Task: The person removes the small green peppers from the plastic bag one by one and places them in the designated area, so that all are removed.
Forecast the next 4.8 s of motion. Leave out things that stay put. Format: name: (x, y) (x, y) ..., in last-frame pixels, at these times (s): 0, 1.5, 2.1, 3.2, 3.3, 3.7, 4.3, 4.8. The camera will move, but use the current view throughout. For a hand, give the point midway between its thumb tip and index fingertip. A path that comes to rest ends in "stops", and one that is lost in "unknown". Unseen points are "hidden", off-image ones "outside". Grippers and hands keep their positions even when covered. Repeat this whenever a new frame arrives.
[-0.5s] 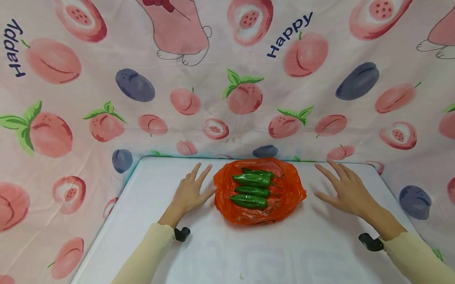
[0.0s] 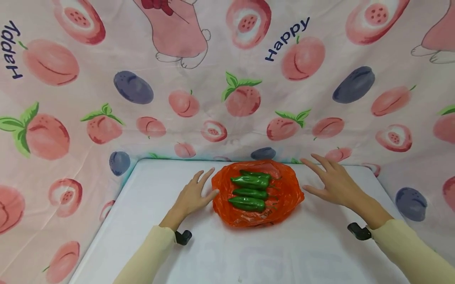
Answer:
right hand: (304, 175) (259, 170) (252, 177) (248, 183) (248, 183) (248, 183) (250, 181) (250, 179)

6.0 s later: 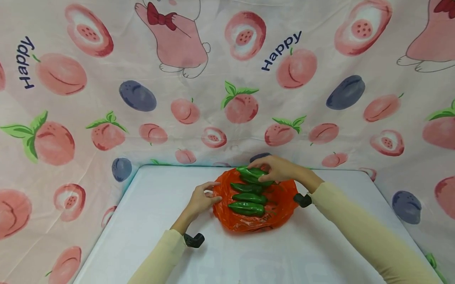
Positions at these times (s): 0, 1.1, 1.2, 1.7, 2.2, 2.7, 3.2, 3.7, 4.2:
thick green pepper: (255, 174) (275, 163) (278, 163) (294, 163) (305, 165) (308, 171) (307, 176) (307, 181) (307, 183)
right hand: (255, 175) (275, 164) (277, 164) (293, 162) (304, 164) (306, 169) (306, 174) (305, 178) (306, 179)

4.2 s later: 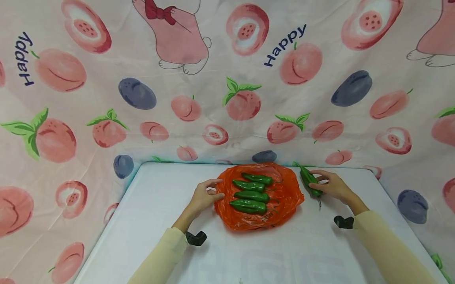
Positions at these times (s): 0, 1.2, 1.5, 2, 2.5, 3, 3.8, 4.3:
right hand: (310, 178) (309, 180) (309, 180) (310, 180) (310, 181) (312, 182) (315, 174) (315, 168)

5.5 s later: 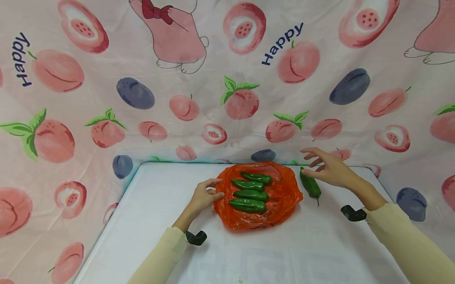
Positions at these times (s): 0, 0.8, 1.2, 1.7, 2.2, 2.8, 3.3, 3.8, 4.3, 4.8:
right hand: (301, 162) (277, 163) (267, 166) (259, 171) (256, 174) (257, 176) (258, 178) stops

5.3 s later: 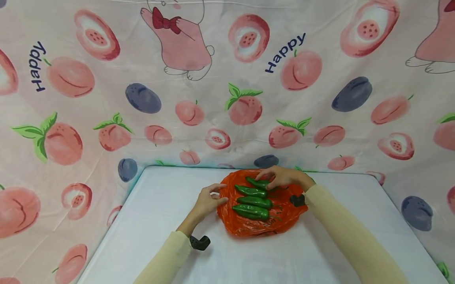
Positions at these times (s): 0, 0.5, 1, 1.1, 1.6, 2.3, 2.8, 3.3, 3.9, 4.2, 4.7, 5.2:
slender green pepper with long stem: (260, 184) (258, 184) (256, 182) (256, 180) (264, 177) (287, 173) (303, 173) (316, 177) (326, 181) (327, 184) (327, 187) (326, 189)
right hand: (262, 185) (261, 184) (259, 182) (260, 181) (267, 178) (291, 175) (307, 176) (319, 179) (328, 182) (329, 185) (327, 187) (326, 188)

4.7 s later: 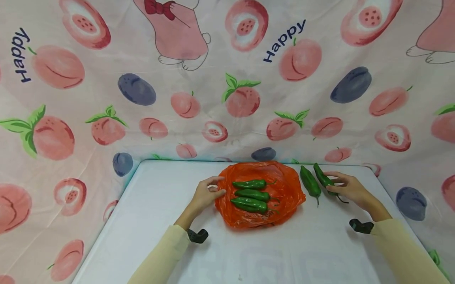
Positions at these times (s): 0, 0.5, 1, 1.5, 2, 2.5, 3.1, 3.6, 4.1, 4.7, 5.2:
right hand: (324, 179) (323, 181) (322, 182) (321, 181) (321, 181) (322, 183) (322, 181) (317, 173) (308, 167) (297, 165) (284, 166)

